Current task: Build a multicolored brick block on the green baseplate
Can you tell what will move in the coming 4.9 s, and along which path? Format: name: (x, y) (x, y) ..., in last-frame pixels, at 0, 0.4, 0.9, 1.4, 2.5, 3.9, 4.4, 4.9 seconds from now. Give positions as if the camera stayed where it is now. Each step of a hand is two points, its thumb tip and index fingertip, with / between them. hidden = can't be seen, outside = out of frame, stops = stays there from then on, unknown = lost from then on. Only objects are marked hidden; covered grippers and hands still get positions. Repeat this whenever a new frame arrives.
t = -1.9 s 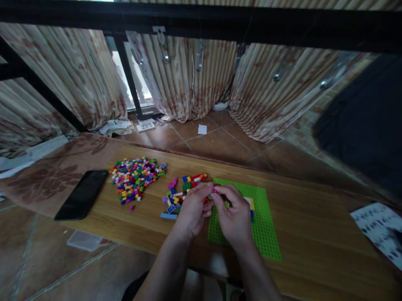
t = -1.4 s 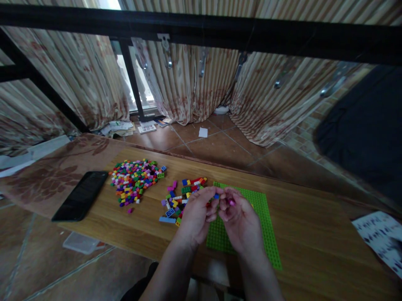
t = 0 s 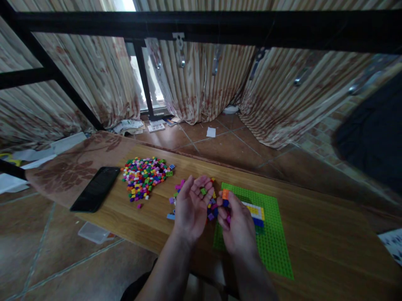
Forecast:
orange square brick: (225, 195) (219, 189) (222, 187) hidden hidden (243, 207) stops
small magenta brick: (229, 219) (211, 207) hidden hidden hidden hidden hidden hidden
left hand: (196, 177)/(204, 179) (198, 177)/(196, 180) (196, 177)/(193, 178) (246, 203)/(244, 207) (246, 204)/(243, 206) (234, 195)/(234, 204) (195, 175)/(195, 178) (192, 177)/(190, 180)
right hand: (229, 192)/(221, 197) (223, 189)/(216, 190) (227, 188)/(218, 190) (240, 203)/(237, 197) (257, 211)/(253, 202) (269, 204)/(266, 197) (221, 225)/(212, 219) (211, 223)/(204, 213)

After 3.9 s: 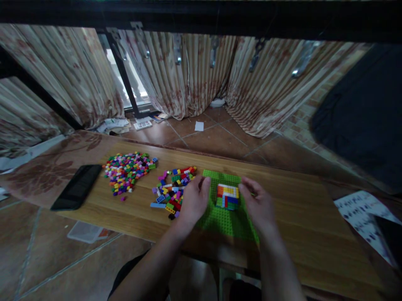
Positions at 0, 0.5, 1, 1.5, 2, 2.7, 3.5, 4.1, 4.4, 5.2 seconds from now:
long light blue brick: (158, 206) (158, 206) (158, 206) (158, 206) (158, 206) (158, 199) (240, 191) (246, 201) (238, 202) (238, 197)
left hand: (210, 179)/(211, 187) (171, 163)/(173, 167) (168, 165)/(168, 169) (164, 167)/(164, 168) (146, 164)/(147, 164) (146, 163)/(146, 163) (221, 189)/(222, 189) (219, 196)/(220, 187) (222, 196)/(221, 187) (222, 193)/(220, 185)
right hand: (241, 184)/(241, 179) (197, 205)/(190, 202) (192, 207)/(186, 199) (180, 212)/(175, 208) (172, 210)/(168, 205) (162, 203)/(161, 201) (249, 194)/(247, 192) (251, 207)/(251, 208) (240, 210)/(240, 213) (248, 199)/(241, 198)

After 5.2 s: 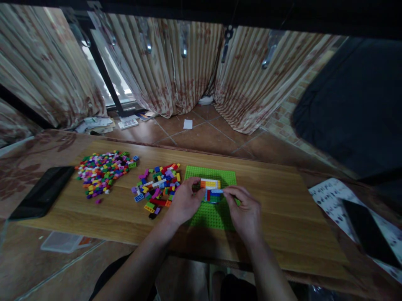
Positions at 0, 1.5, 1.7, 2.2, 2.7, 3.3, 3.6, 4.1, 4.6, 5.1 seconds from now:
long red brick: (158, 202) (158, 202) (158, 202) (158, 202) (158, 202) (158, 202) (158, 202) (158, 202) (158, 204) (171, 188)
left hand: (204, 189)/(203, 181) (205, 187)/(201, 181) (204, 187)/(201, 181) (204, 188)/(202, 182) (199, 183)/(201, 180) (196, 179)/(200, 176) (166, 167)/(168, 164) (139, 165)/(143, 162) (134, 165)/(138, 163) (155, 172)/(158, 171)
right hand: (228, 193)/(222, 193) (223, 189)/(221, 192) (220, 189)/(219, 192) (219, 188)/(219, 192) (232, 185)/(229, 188) (210, 201)/(210, 178) (219, 191)/(224, 175) (179, 208)/(174, 203) (163, 207)/(160, 203) (177, 193)/(174, 190)

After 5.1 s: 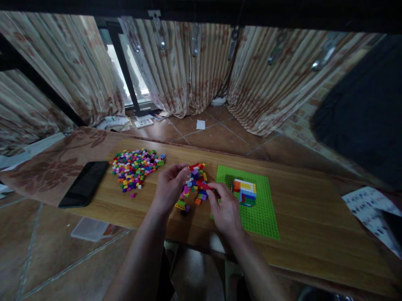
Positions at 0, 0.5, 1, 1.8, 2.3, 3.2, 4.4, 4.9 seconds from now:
long red brick: (203, 186) (242, 195) (250, 196) stops
left hand: (193, 169)/(192, 168) (235, 195)/(240, 193) (234, 191)/(238, 188) (234, 191)/(238, 191) (237, 193)/(240, 192) (238, 191)/(240, 193) (239, 191)/(241, 196) (218, 171)/(218, 178)
right hand: (209, 191)/(206, 188) (249, 198)/(244, 196) (260, 200)/(255, 199) (258, 198)/(255, 199) (259, 198)/(255, 198) (255, 197)/(252, 196) (253, 190)/(251, 192) (263, 190)/(264, 183)

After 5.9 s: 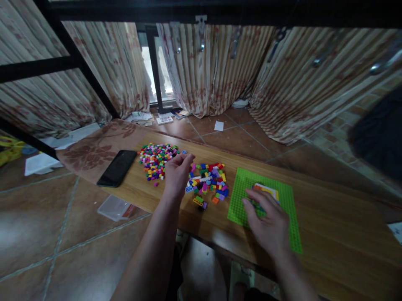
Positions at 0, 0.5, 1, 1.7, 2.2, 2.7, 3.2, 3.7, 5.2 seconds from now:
left hand: (195, 155)/(195, 161) (189, 154)/(188, 162) (187, 157)/(186, 163) (197, 173)/(203, 170) (201, 173)/(202, 173) (196, 166)/(195, 166) (232, 183)/(232, 182) (235, 182)/(237, 181) (234, 179)/(234, 178)
right hand: (247, 201)/(245, 192) (201, 205)/(200, 196) (211, 196)/(205, 190) (225, 193)/(219, 189) (231, 194)/(225, 191) (230, 194)/(224, 190) (235, 194)/(236, 181) (236, 192)/(234, 182) (234, 194)/(231, 184)

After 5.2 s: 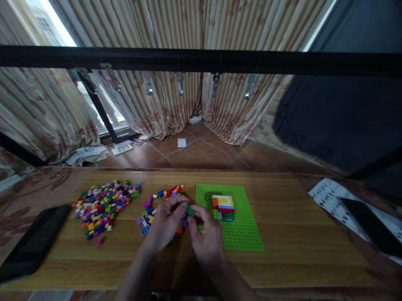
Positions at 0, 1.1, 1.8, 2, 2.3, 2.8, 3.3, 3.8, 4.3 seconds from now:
small dark green brick: (190, 211) (190, 210) (193, 210) (193, 210) (193, 210) (195, 211) (195, 212) (204, 217) (216, 214)
left hand: (188, 203)/(190, 202) (189, 204)/(191, 201) (193, 206)/(192, 202) (194, 206)/(192, 203) (193, 207)/(193, 203) (194, 207)/(194, 203) (196, 207)/(195, 201) (206, 213)/(206, 211) (216, 209)/(215, 207)
right hand: (192, 219)/(188, 209) (193, 217)/(189, 207) (195, 216)/(189, 208) (195, 217)/(190, 207) (195, 216)/(190, 207) (196, 217)/(191, 207) (197, 218)/(193, 207) (238, 202)/(236, 199) (244, 198)/(245, 196)

